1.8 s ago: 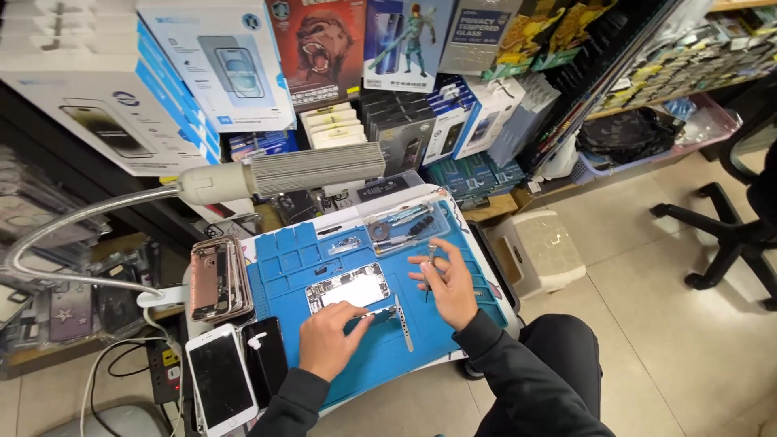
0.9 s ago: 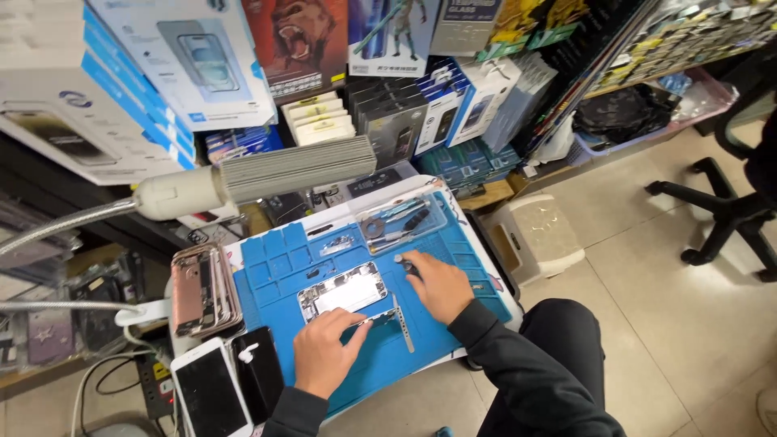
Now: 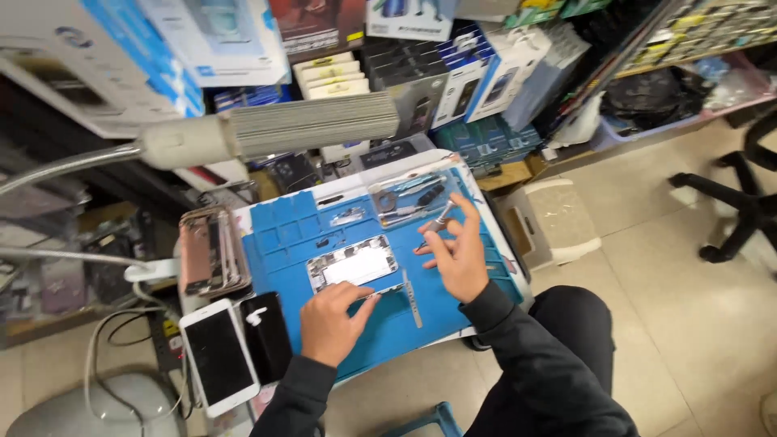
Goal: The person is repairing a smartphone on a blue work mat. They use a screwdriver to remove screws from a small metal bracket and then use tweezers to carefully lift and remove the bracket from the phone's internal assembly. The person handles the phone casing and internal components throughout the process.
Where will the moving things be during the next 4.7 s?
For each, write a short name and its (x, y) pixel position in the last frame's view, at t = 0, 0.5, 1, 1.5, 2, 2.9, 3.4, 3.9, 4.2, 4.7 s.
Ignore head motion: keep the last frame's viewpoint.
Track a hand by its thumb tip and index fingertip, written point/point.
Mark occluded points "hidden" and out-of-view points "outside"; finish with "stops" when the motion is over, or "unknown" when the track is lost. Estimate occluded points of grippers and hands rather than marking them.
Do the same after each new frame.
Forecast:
silver precision screwdriver: (436, 226) (392, 258) (389, 266) (385, 271) (384, 275) (375, 284) (363, 287) (365, 287) (366, 289) (373, 289)
phone screen assembly: (374, 294) (364, 295) (362, 296) (360, 298) stops
right hand: (431, 234)/(452, 195) (385, 274)/(405, 227) (380, 278)/(397, 239) (378, 285)/(395, 247) (378, 288)/(392, 251) (380, 281)/(387, 264) (371, 283)/(364, 279) (370, 284)/(371, 279) (372, 283)/(369, 281) (372, 289)/(377, 286)

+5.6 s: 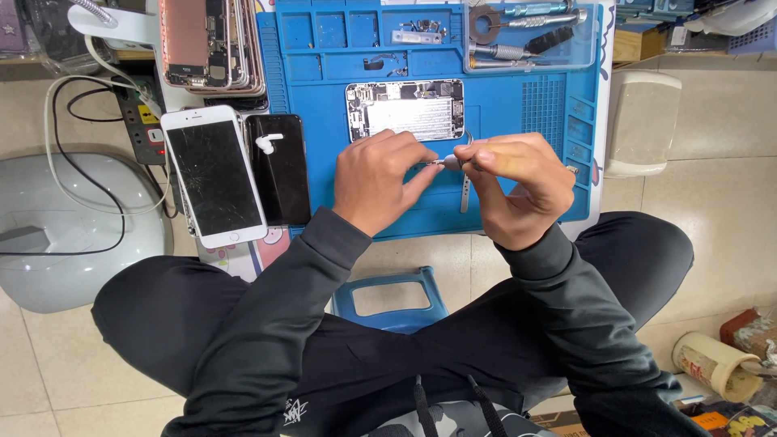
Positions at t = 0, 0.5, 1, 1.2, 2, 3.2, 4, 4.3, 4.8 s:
silver precision screwdriver: (455, 161) (574, 95) (547, 19) (533, 30) (532, 42) stops
curved metal tweezers: (466, 180) (466, 180) (466, 180) (466, 180) (466, 180) (466, 180) (501, 164) (542, 168) (569, 166)
phone screen assembly: (419, 164) (426, 165) (432, 165) (431, 165) (429, 162) (419, 173) (444, 182) (457, 170) (435, 169)
left hand: (437, 161)/(432, 160) (441, 164)/(430, 162) (447, 163)/(435, 164) (442, 161)/(437, 163) (427, 169)/(434, 162) (407, 176)/(414, 170) (418, 181)/(430, 180) (440, 175)/(446, 171) (420, 177)/(423, 165)
right hand: (463, 160)/(469, 160) (614, 92)/(663, 60) (580, 22)/(593, 8) (560, 25)/(572, 12) (559, 51)/(556, 38) (440, 174)/(449, 131) (503, 181)/(489, 171) (556, 164)/(544, 154) (566, 166)/(536, 164)

